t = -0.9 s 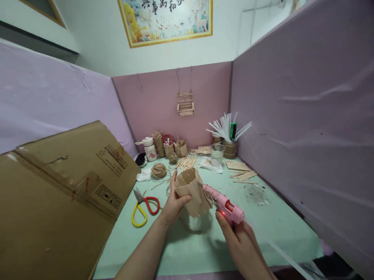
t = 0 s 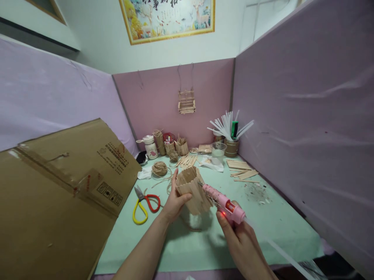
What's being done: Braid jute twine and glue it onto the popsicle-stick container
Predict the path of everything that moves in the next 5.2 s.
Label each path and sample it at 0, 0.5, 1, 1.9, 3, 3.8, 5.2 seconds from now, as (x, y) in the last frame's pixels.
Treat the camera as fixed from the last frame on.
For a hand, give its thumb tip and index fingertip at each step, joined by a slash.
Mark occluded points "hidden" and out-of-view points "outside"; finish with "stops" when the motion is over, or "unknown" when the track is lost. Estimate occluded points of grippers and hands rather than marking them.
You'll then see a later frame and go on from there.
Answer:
popsicle-stick container: (193, 190) (193, 189) (192, 189) (191, 189) (192, 188) (194, 189) (190, 206)
pink hot glue gun: (226, 205) (226, 205) (224, 206) (222, 208) (250, 192) (236, 192) (236, 192)
braided jute twine: (209, 200) (209, 200) (208, 201) (207, 202) (208, 193) (207, 187) (186, 213)
left hand: (191, 194)/(176, 170) (191, 193)/(175, 170) (191, 193)/(175, 170) (192, 193)/(176, 171) (192, 192)/(175, 169) (199, 197)/(180, 175) (182, 205)/(190, 204)
right hand: (219, 213)/(216, 205) (219, 215)/(216, 207) (218, 215)/(215, 209) (216, 217)/(215, 211) (243, 192)/(238, 198) (210, 193)/(205, 182) (201, 227)/(190, 218)

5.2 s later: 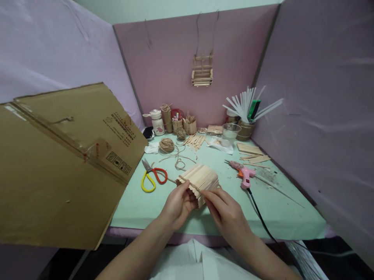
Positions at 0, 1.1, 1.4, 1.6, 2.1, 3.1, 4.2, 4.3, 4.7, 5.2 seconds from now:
popsicle-stick container: (199, 181) (202, 181) (202, 179) (200, 176) (200, 177) (207, 169) (207, 170) (208, 170) (214, 165) (218, 165)
braided jute twine: (195, 187) (196, 187) (196, 187) (197, 187) (198, 188) (196, 172) (197, 173) (197, 173) (203, 164) (226, 158)
left hand: (190, 180)/(198, 180) (187, 178)/(196, 177) (188, 178)/(195, 177) (190, 178)/(199, 177) (192, 180)/(202, 177) (187, 161)/(199, 162) (190, 162)/(201, 161) (190, 162)/(201, 161) (203, 148)/(213, 157) (230, 164)/(222, 167)
right hand: (209, 201)/(199, 192) (209, 205)/(200, 196) (210, 204)/(203, 196) (213, 200)/(206, 194) (211, 198)/(205, 193) (215, 194)/(205, 183) (211, 199)/(201, 181) (212, 198)/(201, 182) (210, 198)/(209, 179) (234, 182)/(233, 172)

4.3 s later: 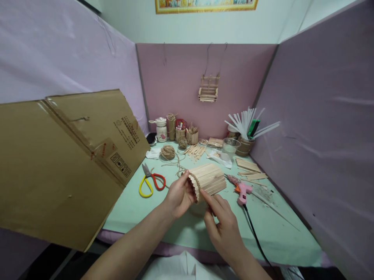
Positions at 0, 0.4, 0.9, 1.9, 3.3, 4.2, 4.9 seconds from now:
popsicle-stick container: (207, 180) (214, 176) (217, 177) (217, 176) (220, 184) (218, 183) (222, 186)
braided jute twine: (196, 182) (203, 174) (225, 171) (218, 174) (222, 168) (223, 170) (224, 171)
left hand: (191, 171)/(201, 171) (205, 159)/(213, 168) (229, 177)/(220, 180) (216, 176)/(214, 171) (222, 167)/(217, 167) (219, 168)/(214, 166) (222, 172)/(218, 168)
right hand: (209, 209)/(200, 191) (207, 208)/(208, 190) (232, 195)/(231, 185) (223, 178)/(223, 175) (231, 169)/(230, 170) (345, 210)/(306, 182) (230, 174)/(227, 173)

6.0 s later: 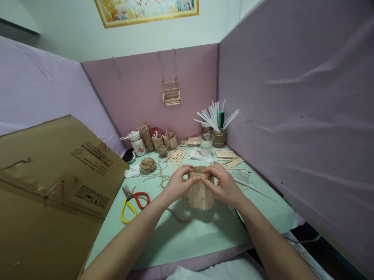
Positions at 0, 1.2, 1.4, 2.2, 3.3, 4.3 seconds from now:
popsicle-stick container: (201, 189) (196, 189) (196, 190) (208, 195) (195, 193) (193, 201)
braided jute twine: (200, 176) (196, 179) (195, 179) (206, 186) (191, 177) (186, 186)
left hand: (200, 176)/(196, 175) (189, 180)/(189, 174) (189, 180)/(188, 174) (200, 199)/(203, 187) (185, 193)/(185, 199) (181, 201)/(184, 199)
right hand: (202, 177)/(203, 176) (206, 178)/(202, 174) (205, 178)/(201, 174) (212, 182)/(211, 182) (204, 170)/(202, 170) (224, 178)/(231, 188)

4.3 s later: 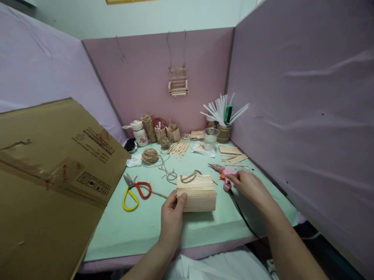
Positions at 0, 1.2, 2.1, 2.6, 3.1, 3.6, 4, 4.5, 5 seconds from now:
popsicle-stick container: (196, 194) (194, 197) (191, 201) stops
pink hot glue gun: (227, 174) (237, 189) (213, 190) (210, 188) (209, 187) (209, 187) (211, 189) (212, 190) (212, 193)
left hand: (185, 193)/(187, 191) (187, 195)/(187, 189) (182, 181)/(185, 181) stops
right hand: (227, 173)/(234, 184) (232, 200)/(227, 196) (209, 200)/(221, 210) (207, 198)/(219, 207) (205, 198)/(215, 205) (206, 199)/(214, 203) (207, 202)/(216, 206) (208, 204)/(218, 210) (208, 207)/(216, 210)

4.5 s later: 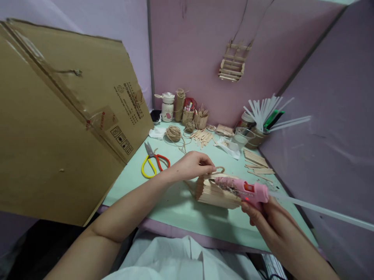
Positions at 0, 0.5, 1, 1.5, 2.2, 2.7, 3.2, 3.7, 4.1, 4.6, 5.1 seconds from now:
pink hot glue gun: (249, 191) (250, 194) (251, 196) (251, 199) (251, 202) (261, 213) (267, 188) (267, 189) (267, 191) stops
braided jute twine: (217, 170) (217, 169) (217, 169) (217, 169) (217, 169) (217, 169) (218, 171) (216, 178) (216, 178) (212, 179) (213, 185)
left hand: (215, 169)/(214, 170) (215, 169)/(215, 170) (216, 169)/(215, 170) (215, 169)/(215, 170) (214, 169)/(215, 170) (215, 169)/(215, 170) (215, 171)/(215, 172) (204, 169)/(206, 165) (205, 169)/(206, 176) (205, 170)/(209, 174) (208, 174)/(211, 178)
right hand: (243, 204)/(248, 213) (244, 208)/(247, 212) (247, 210)/(252, 220) (249, 215)/(249, 218) (251, 225)/(246, 214) (261, 238)/(253, 228) (266, 185)/(266, 185) unknown

